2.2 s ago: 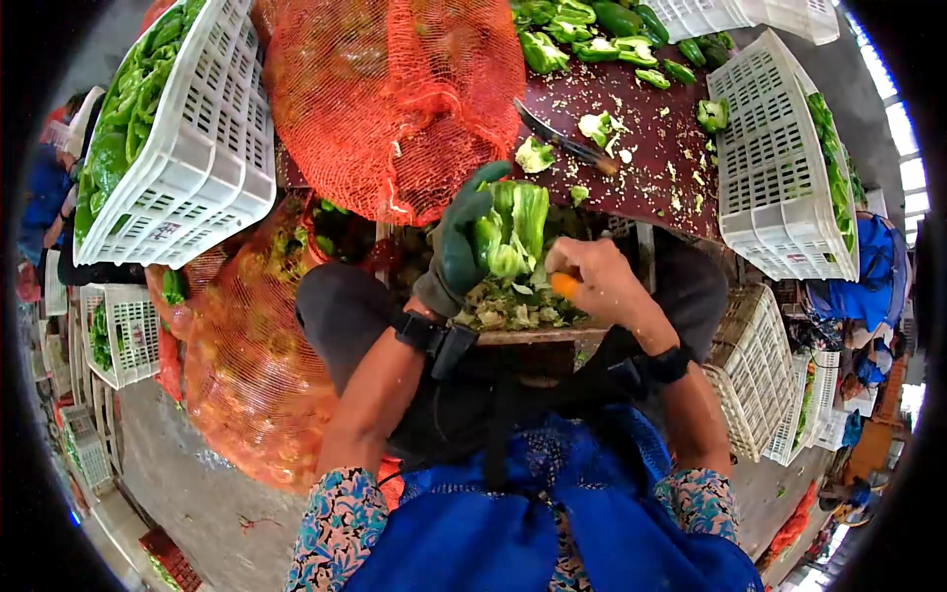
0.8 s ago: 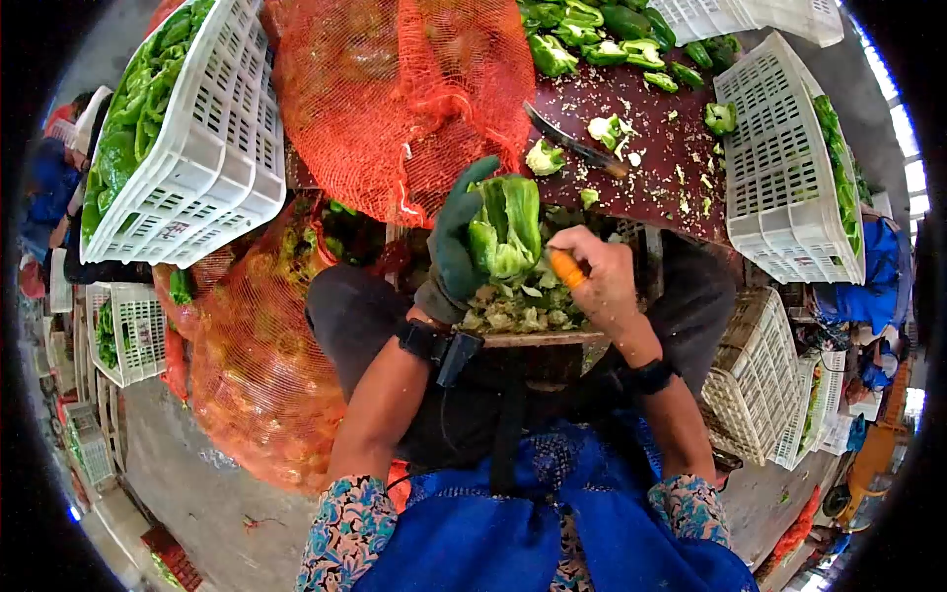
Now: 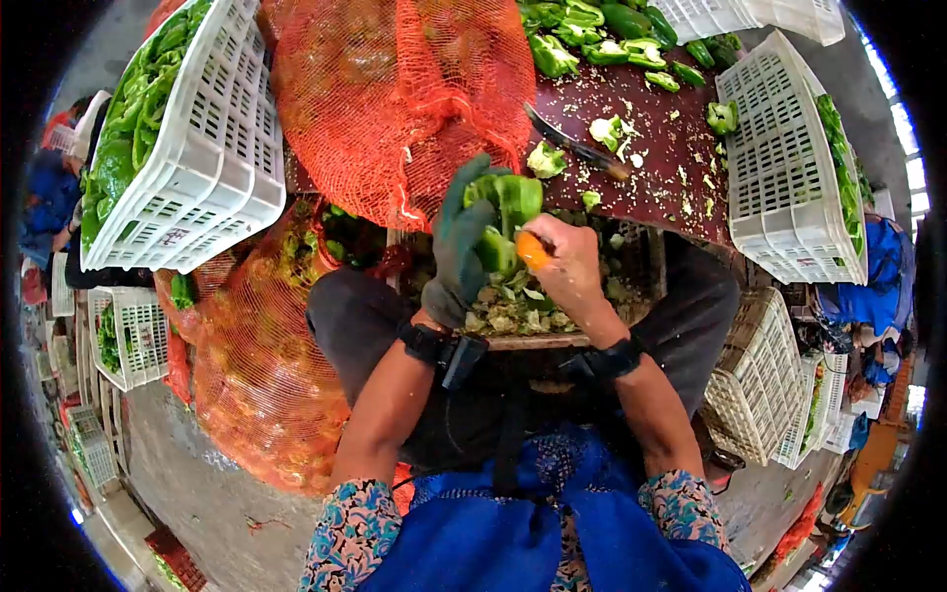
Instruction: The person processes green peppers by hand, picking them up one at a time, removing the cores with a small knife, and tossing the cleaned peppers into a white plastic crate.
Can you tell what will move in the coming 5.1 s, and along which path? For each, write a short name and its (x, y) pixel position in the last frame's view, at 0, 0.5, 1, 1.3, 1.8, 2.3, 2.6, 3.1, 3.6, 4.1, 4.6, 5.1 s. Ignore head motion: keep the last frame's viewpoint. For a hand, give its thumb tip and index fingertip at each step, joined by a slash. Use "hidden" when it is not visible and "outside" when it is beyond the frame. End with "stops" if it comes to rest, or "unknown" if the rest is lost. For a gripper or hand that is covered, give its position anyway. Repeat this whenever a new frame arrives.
small orange knife: (531, 252) (564, 259) (564, 264) (563, 272) (526, 284) (555, 287) (547, 278) (804, 281) (862, 170) (668, 189) (609, 145) (551, 241)
large green pepper half: (503, 218) (497, 231) (518, 243) (517, 242) (515, 235) (558, 232) (545, 233) (785, 244) (878, 119) hidden hidden hidden
small pepper piece with white pith: (607, 132) (607, 132) (607, 132) (607, 132) (607, 132) (607, 132) (607, 132) (607, 132) (607, 132) (607, 132) (608, 131) (534, 208)
left hand: (484, 203)/(490, 160) (458, 202)/(483, 170) (490, 225)/(505, 171) (479, 202)/(496, 170) (447, 190)/(491, 169) (450, 189)/(496, 173) (490, 202)/(535, 187) (576, 214)/(589, 221) (578, 237)/(595, 236) (556, 230)/(573, 226) (542, 204)/(556, 201) (537, 210)/(543, 195)
right hand: (522, 243)/(527, 235) (548, 262)/(539, 252) (553, 242)/(517, 230) (531, 258)/(529, 209) (509, 260)/(543, 209) (536, 260)/(585, 221) (532, 260)/(570, 213) (812, 258)/(788, 224) (868, 158)/(854, 149) (663, 180)/(654, 172) (605, 142)/(612, 114) (546, 231)/(540, 185)

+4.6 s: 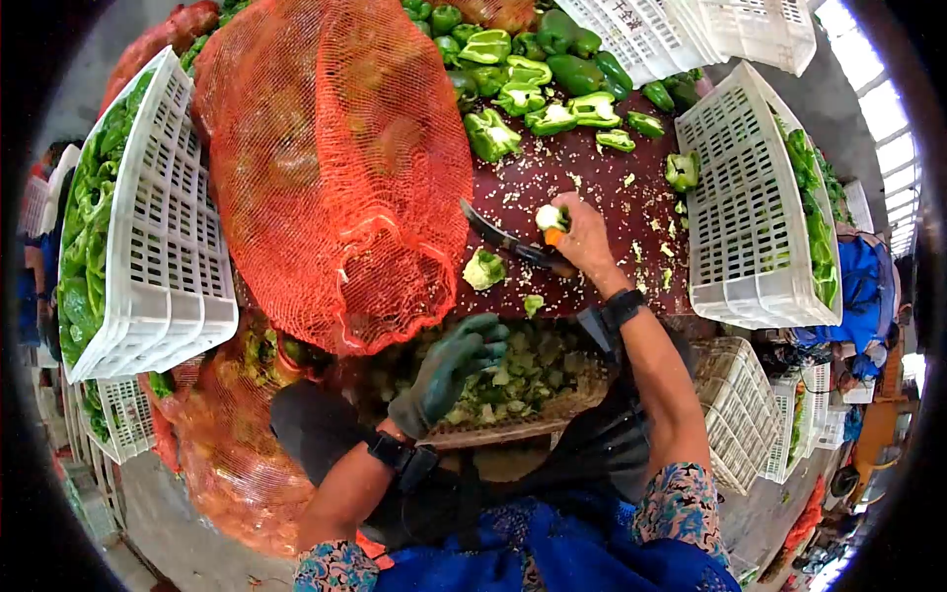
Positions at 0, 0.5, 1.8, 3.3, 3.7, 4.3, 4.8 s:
small orange knife: (553, 235) (482, 379) (496, 382) (505, 388) (633, 393) (673, 288) (478, 295)
small pepper piece with white pith: (552, 219) (464, 342) (470, 384) (479, 381) (631, 383) hidden hidden
left hand: (474, 335)/(493, 319) (470, 341)/(477, 320) (447, 372)/(458, 349) (457, 365)/(477, 360) (477, 374)/(482, 359) (467, 361)/(462, 336) (460, 336)/(458, 308)
right hand: (550, 230)/(556, 200) (477, 366)/(467, 326) (484, 371)/(479, 368) (491, 380)/(488, 367) (626, 377)/(636, 367) (661, 280)/(672, 261) (475, 291)/(490, 259)

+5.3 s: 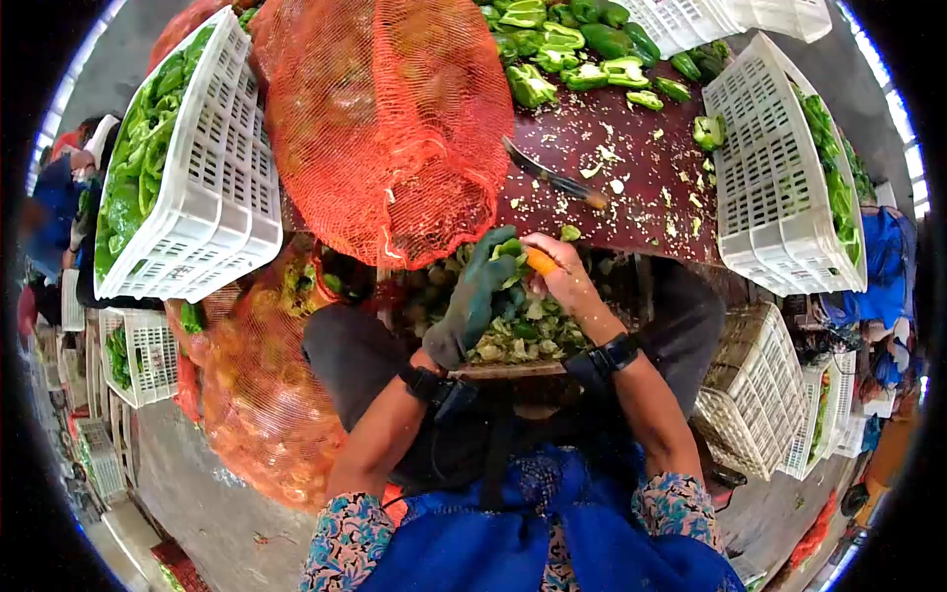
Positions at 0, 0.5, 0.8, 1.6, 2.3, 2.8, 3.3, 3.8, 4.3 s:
small orange knife: (540, 262) (537, 287) (544, 297) (557, 321) (825, 246) (704, 180) (650, 226) (564, 294) (531, 300)
small pale green pepper piece: (511, 256) (511, 284) (522, 305) (530, 307) (831, 232) hidden hidden hidden hidden
cut green pepper chunk: (709, 132) (709, 132) (709, 132) (709, 132) (709, 132) (709, 132) (706, 128) (565, 240) (519, 284)
left hand: (510, 261)/(513, 235) (522, 294)/(515, 259) (533, 316)/(527, 276) (524, 302)/(536, 284) (506, 296)/(501, 265) (527, 299)/(534, 280) (521, 312)/(533, 287) (532, 248)/(538, 229) (506, 265)/(529, 251)
right hand: (532, 258)/(517, 251) (528, 276)/(517, 266) (525, 290)/(525, 287) (540, 315)/(537, 295) (828, 225)/(831, 221) (703, 173)/(708, 163) (702, 148)/(707, 136) (553, 288)/(562, 255) (531, 288)/(537, 254)

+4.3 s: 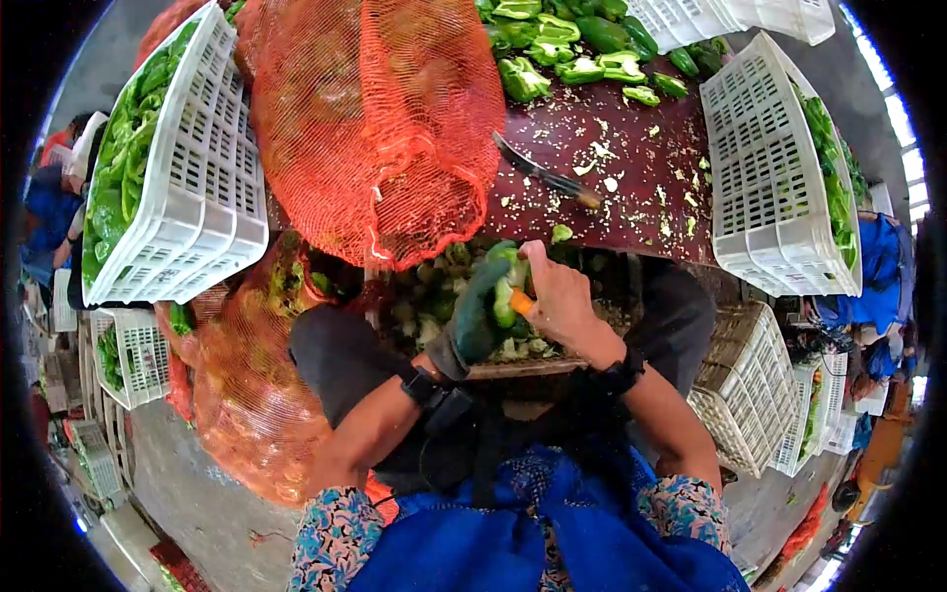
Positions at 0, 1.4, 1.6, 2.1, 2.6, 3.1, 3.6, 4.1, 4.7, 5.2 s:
small orange knife: (521, 303) (510, 296) (524, 291) (565, 275) (532, 288) (537, 297) (498, 313) (495, 331) (529, 314) (506, 293)
cut green pepper chunk: (509, 287) (498, 292) (499, 291) (498, 289) (499, 285) (493, 283) (491, 282) stops
left hand: (496, 268)/(519, 252) (498, 272)/(503, 251) (506, 271)/(503, 254) (486, 260)/(515, 247) (506, 291)/(507, 240) (491, 278)/(497, 235) (469, 259)/(496, 236) (470, 271)/(483, 245) (450, 250)/(480, 226) (479, 264)/(488, 241)
right hand: (521, 291)/(527, 256) (514, 293)/(529, 282) (515, 285)/(526, 275) (557, 279)/(557, 269) (521, 273)/(510, 288) (522, 284)/(514, 297) (484, 304)/(492, 295) (483, 317)/(490, 314) (523, 303)/(529, 291) (505, 284)/(514, 277)

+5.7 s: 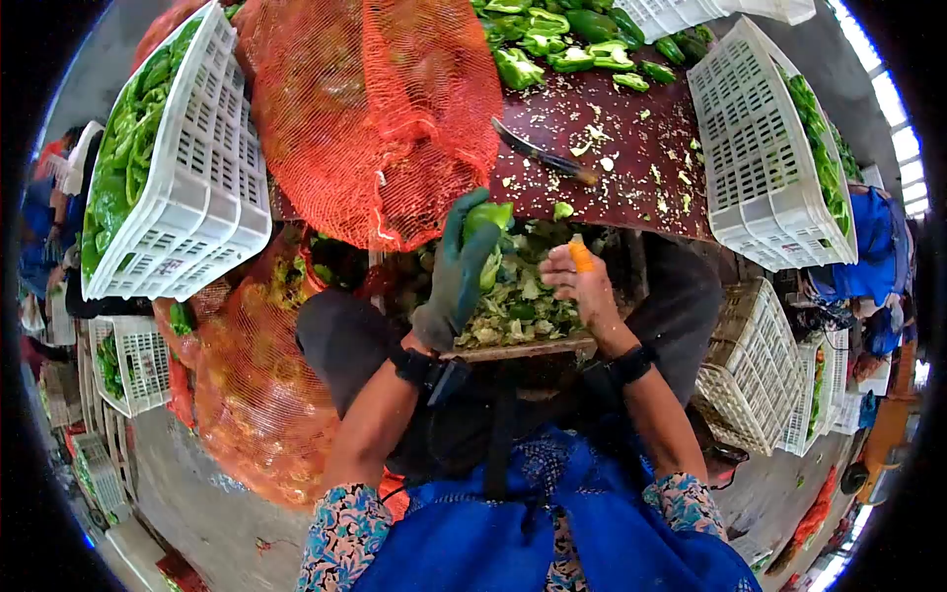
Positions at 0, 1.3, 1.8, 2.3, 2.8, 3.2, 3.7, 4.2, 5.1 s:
small orange knife: (580, 256) (496, 310) (554, 269) (586, 254) (603, 273) (618, 282) (665, 268) (682, 280) (609, 147)
cut green pepper chunk: (487, 237) (487, 249) (506, 251) (561, 259) (575, 284) (583, 282) (627, 265) (658, 265) hidden
left hand: (491, 230)/(488, 202) (452, 230)/(487, 230) (475, 222)/(491, 225) (545, 285)/(556, 239) (571, 305)/(581, 265) (562, 283)/(561, 238) (575, 325)/(586, 285) (569, 323)/(571, 309) (561, 308)/(563, 295)
right hand: (568, 248)/(555, 256) (496, 295)/(485, 258) (541, 254)/(521, 238) (573, 237)/(550, 231) (591, 260)/(579, 250) (607, 263)/(598, 254) (660, 250)/(651, 243) (677, 257)/(678, 245) (602, 145)/(602, 130)

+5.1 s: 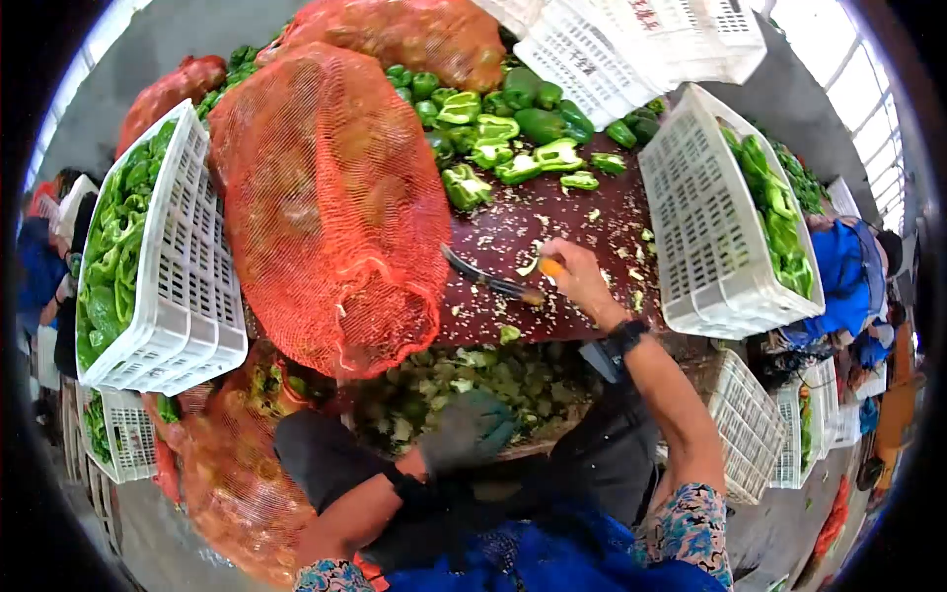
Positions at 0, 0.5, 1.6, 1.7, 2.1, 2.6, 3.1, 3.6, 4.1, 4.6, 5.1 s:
small orange knife: (550, 268) (467, 214) (454, 393) (455, 393) (452, 386) (449, 405) (447, 400) (490, 346) (437, 389) (442, 389) (447, 389)
green pepper half with core: (466, 186) (457, 184) (423, 369) (427, 369) (427, 374) (404, 373) (402, 375) (392, 363) (406, 366) (412, 373) (425, 377)
green pepper fragment: hidden hidden hidden hidden hidden (406, 407) (394, 405) (486, 245) stops
left hand: (506, 430)/(508, 417) (483, 417)/(495, 397) (407, 354)/(425, 347) (416, 353)/(432, 348) (417, 359)/(432, 357) (386, 358)/(415, 347) (406, 367)/(414, 356) (388, 358)/(395, 329) (410, 366)/(405, 335) (403, 364)/(408, 337) (387, 357)/(419, 343)
right hand: (544, 267)/(543, 252) (463, 209)/(461, 177) (442, 402)/(430, 364) (438, 395)/(427, 359) (441, 382)/(442, 364) (439, 387)/(439, 368) (442, 378)/(442, 362) (484, 331)/(470, 315) (432, 381)/(430, 358) (416, 385)/(413, 378) (427, 381)/(422, 372)

